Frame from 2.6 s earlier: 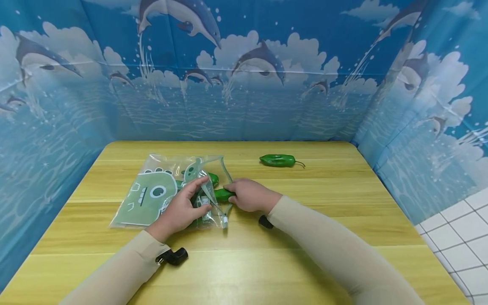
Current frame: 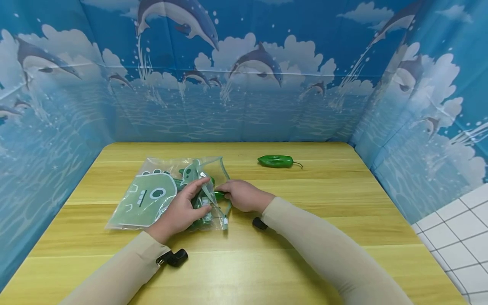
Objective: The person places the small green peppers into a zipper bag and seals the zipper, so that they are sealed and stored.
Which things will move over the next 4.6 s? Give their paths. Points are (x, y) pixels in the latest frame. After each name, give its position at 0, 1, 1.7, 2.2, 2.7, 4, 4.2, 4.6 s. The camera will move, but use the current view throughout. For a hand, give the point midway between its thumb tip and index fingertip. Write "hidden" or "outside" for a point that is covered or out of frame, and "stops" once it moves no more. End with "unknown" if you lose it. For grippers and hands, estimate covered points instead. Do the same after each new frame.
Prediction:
right hand: (228, 193) (229, 191) (226, 191) (226, 186) (241, 173) (274, 158) (276, 157) (281, 157)

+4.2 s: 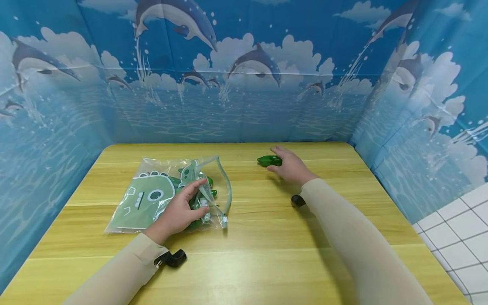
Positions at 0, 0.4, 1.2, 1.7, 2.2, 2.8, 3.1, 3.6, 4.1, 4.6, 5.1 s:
small green pepper: (274, 161) (274, 161) (274, 161) (274, 163) (273, 163) (273, 163) (273, 163) (274, 164) (271, 162) (256, 168) (236, 183)
right hand: (276, 158) (281, 158) (282, 161) (284, 163) (283, 165) unknown

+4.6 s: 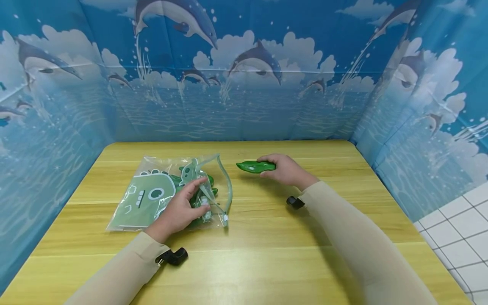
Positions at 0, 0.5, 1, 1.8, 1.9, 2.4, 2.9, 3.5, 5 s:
small green pepper: (257, 167) (237, 182) (229, 183) (219, 185) (218, 185) (216, 185) (213, 185) (213, 187) (208, 189)
right hand: (265, 168) (246, 183) (237, 183) (229, 181) (229, 181) (227, 183) (225, 184) stops

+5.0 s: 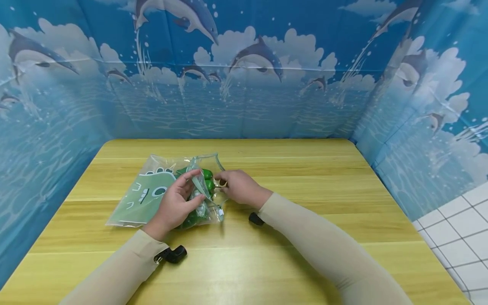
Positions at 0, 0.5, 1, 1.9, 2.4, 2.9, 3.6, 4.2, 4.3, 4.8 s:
right hand: (223, 184) (223, 187) (222, 188) (238, 171) (246, 168) (248, 169) (249, 171) unknown

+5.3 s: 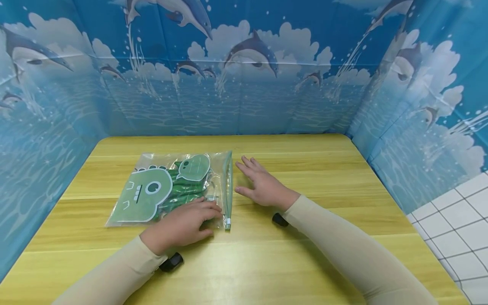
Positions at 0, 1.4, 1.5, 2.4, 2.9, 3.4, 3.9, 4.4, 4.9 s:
left hand: (226, 225) (224, 224) (225, 224) (217, 205) (212, 198) (212, 196) (216, 199) stops
right hand: (243, 175) (241, 179) (241, 180) (233, 181) (222, 195) (220, 199) stops

